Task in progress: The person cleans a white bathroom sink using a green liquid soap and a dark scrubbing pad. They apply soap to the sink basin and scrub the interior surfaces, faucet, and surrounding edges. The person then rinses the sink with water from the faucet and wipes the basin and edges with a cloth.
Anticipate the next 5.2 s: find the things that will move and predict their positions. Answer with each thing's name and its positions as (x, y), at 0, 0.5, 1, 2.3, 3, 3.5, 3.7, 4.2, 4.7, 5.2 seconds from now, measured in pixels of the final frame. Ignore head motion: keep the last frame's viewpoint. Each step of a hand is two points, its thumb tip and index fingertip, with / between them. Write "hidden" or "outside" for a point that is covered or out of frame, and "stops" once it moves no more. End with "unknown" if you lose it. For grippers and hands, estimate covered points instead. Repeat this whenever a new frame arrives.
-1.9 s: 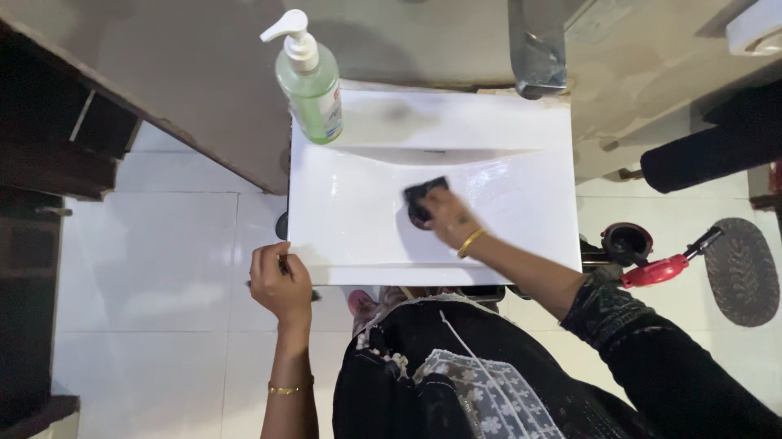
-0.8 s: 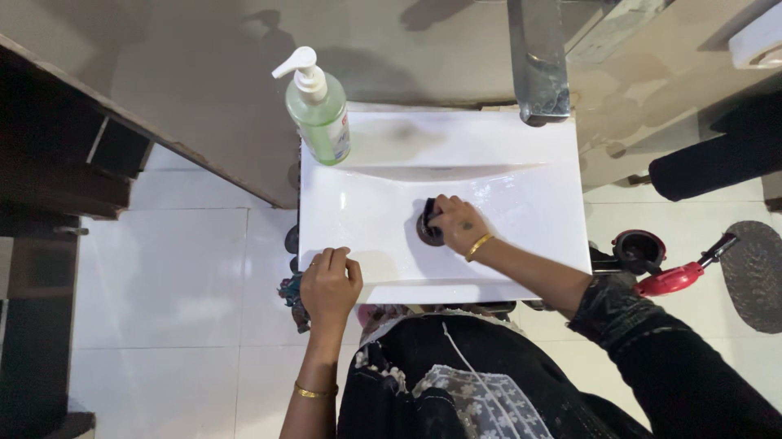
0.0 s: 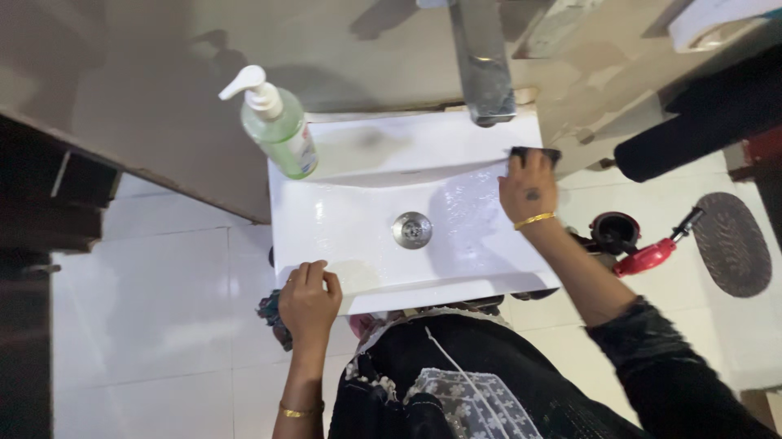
dark scrubbing pad: (534, 159) (519, 179) (525, 212) (455, 221) (493, 141) (516, 118) (438, 120) (515, 115) (477, 131) (509, 211)
teal patterned cloth: (272, 312) (271, 308) (272, 309) (272, 310) (274, 313) (273, 309) (274, 311) (271, 312) (272, 309) (315, 336)
left hand: (320, 271)/(323, 267) (318, 267)/(322, 262) (319, 267)/(322, 263) (319, 269)/(323, 266) (320, 271)/(324, 267) (319, 268)/(322, 264) (320, 269)/(324, 265) (325, 270)/(328, 266) (315, 268)/(316, 262) (347, 283)/(350, 276)
right hand: (501, 181)/(515, 171) (516, 195)/(506, 173) (529, 233)/(509, 222) (465, 238)/(446, 218) (482, 149)/(495, 122) (484, 133)/(511, 99) (428, 138)/(449, 108) (490, 128)/(503, 106) (474, 149)/(481, 116) (521, 233)/(500, 210)

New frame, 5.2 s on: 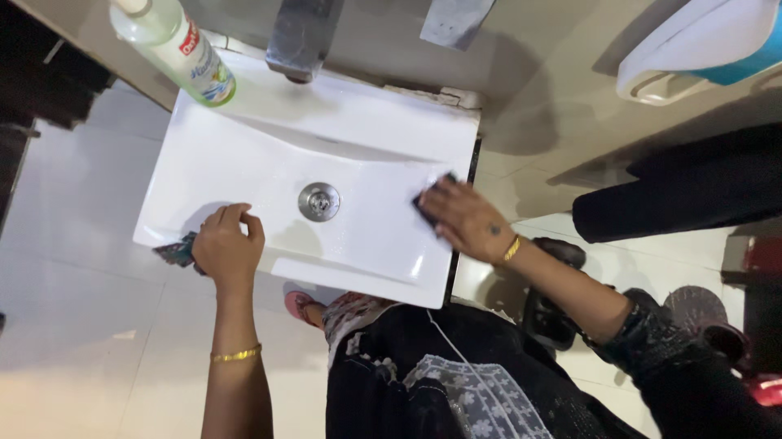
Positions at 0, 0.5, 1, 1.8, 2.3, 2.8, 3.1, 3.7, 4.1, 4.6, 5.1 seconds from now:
dark scrubbing pad: (434, 201) (394, 226) (334, 258) (317, 248) (283, 238) (238, 224) (282, 237) (246, 226) (250, 229) (344, 242) (263, 206)
teal patterned cloth: (180, 252) (166, 241) (157, 235) (151, 225) (147, 218) (146, 218) (142, 216) (146, 223) (143, 219) (198, 244) (133, 231)
left hand: (239, 214)/(245, 209) (232, 205)/(235, 201) (216, 194)/(218, 188) (208, 189)/(210, 181) (203, 182)/(203, 174) (201, 182)/(202, 173) (194, 179)/(194, 172) (188, 174)/(188, 168) (187, 174)/(187, 168) (185, 178)/(187, 171) (179, 174)/(169, 172)
right hand: (438, 227)/(425, 197) (403, 244)/(390, 227) (333, 278)/(328, 240) (329, 269)/(315, 231) (290, 253)/(281, 218) (255, 244)/(243, 209) (292, 256)/(273, 229) (267, 245)/(237, 229) (274, 245)/(241, 225) (340, 241)/(356, 254) (267, 229)/(262, 200)

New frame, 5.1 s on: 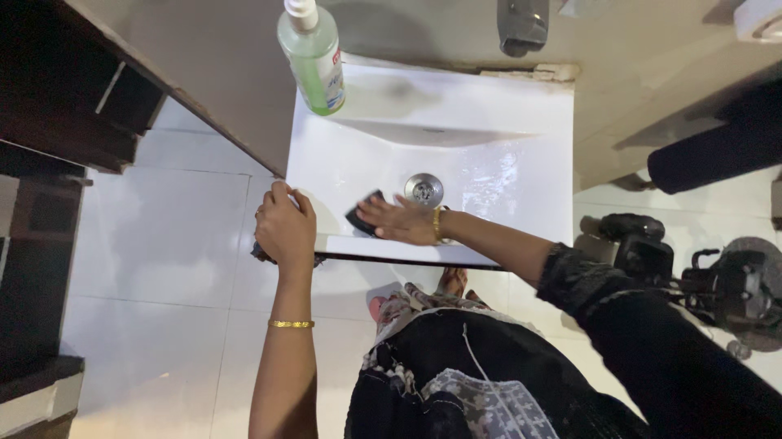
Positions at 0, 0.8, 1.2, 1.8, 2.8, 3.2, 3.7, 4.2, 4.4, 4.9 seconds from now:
dark scrubbing pad: (367, 213) (420, 178) (392, 204) (424, 204) (428, 167) (481, 147) (411, 138) (408, 135) (383, 117) (520, 100)
right hand: (378, 234)/(360, 209) (408, 217)/(413, 170) (393, 234)/(386, 195) (428, 204)/(434, 203) (435, 216)/(422, 176) (460, 191)/(468, 142) (424, 181)/(404, 139) (422, 174)/(401, 141) (401, 153)/(385, 115) (501, 127)/(524, 88)

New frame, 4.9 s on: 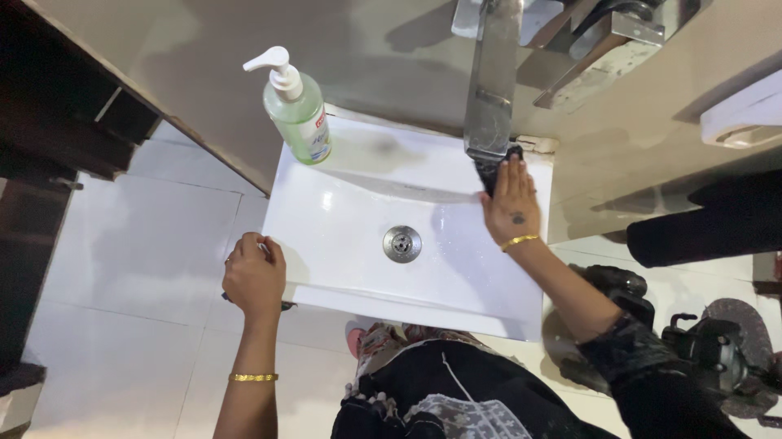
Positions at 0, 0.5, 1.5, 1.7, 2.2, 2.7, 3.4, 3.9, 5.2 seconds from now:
dark scrubbing pad: (496, 171) (358, 179) (331, 190) (298, 245) (482, 223) (410, 236) (510, 166) (444, 290) (236, 226)
teal patterned cloth: (231, 295) (285, 310) (276, 319) (277, 313) (293, 246) (314, 245) (372, 217) stops
left hand: (265, 240)/(260, 243) (263, 248)/(260, 249) (246, 267)/(245, 271) (241, 261)/(241, 266) (297, 252)/(272, 226) (290, 260)/(298, 239) (352, 256)/(348, 239) (351, 256)/(348, 243) (258, 223)/(249, 216)
right hand: (477, 193)/(501, 159) (371, 198)/(353, 178) (300, 229)/(316, 188) (298, 283)/(290, 248) (445, 262)/(460, 228) (423, 260)/(416, 251) (489, 199)/(513, 162) (437, 314)/(439, 295) (287, 234)/(298, 209)

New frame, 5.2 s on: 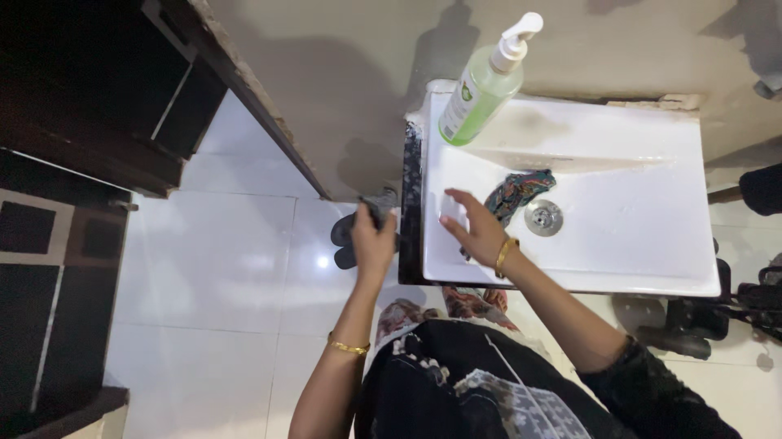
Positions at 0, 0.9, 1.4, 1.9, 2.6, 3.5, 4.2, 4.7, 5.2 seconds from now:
dark scrubbing pad: (376, 217) (423, 172) (422, 201) (427, 193) (417, 255) (426, 149) (415, 236) (409, 212) (427, 290)
left hand: (402, 212)/(386, 206) (426, 180)/(432, 156) (423, 205)/(424, 185) (427, 193)/(426, 183) (416, 252)/(421, 231) (423, 154)/(430, 151) (413, 242)/(419, 221) (419, 213)/(412, 204) (425, 288)/(425, 276)
right hand: (444, 220)/(449, 194) (435, 215)/(427, 182) (436, 211)/(428, 178) (437, 213)/(432, 178) (435, 211)/(427, 177) (437, 213)/(435, 173) (434, 212)/(428, 174) (439, 204)/(431, 176) (481, 277)/(471, 244)

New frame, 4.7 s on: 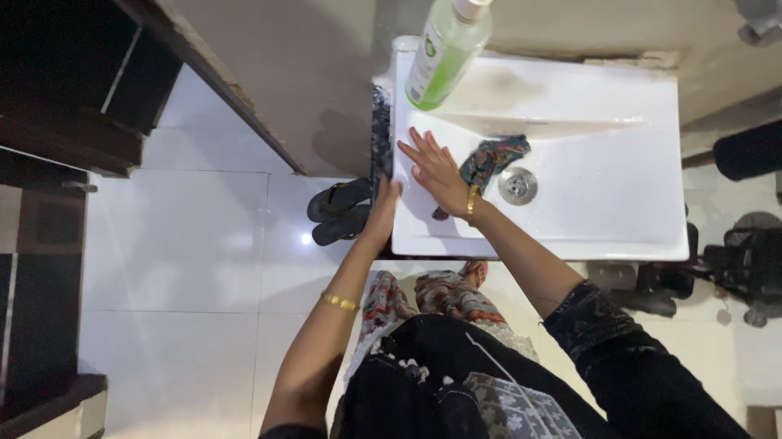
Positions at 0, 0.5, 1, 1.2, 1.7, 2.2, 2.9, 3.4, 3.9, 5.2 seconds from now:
dark scrubbing pad: (384, 185) (404, 264) (625, 236) (659, 234) (522, 240) (644, 231) (640, 231) (492, 233) (514, 232) (438, 242)
left hand: (394, 185)/(386, 177) (402, 262)/(401, 250) (501, 244)/(493, 239) (488, 242)/(479, 237) (457, 257)/(458, 231) (475, 244)/(467, 221) (479, 226)/(469, 221) (486, 222)/(478, 217) (492, 218)/(486, 217) (484, 218)/(482, 215)
right hand: (411, 173)/(401, 144) (458, 246)/(446, 212) (627, 243)/(632, 232) (653, 249)/(660, 240) (519, 251)/(516, 227) (628, 233)/(644, 228) (640, 238)/(633, 208) (499, 236)/(502, 225) (520, 233)/(520, 222) (424, 254)/(425, 237)

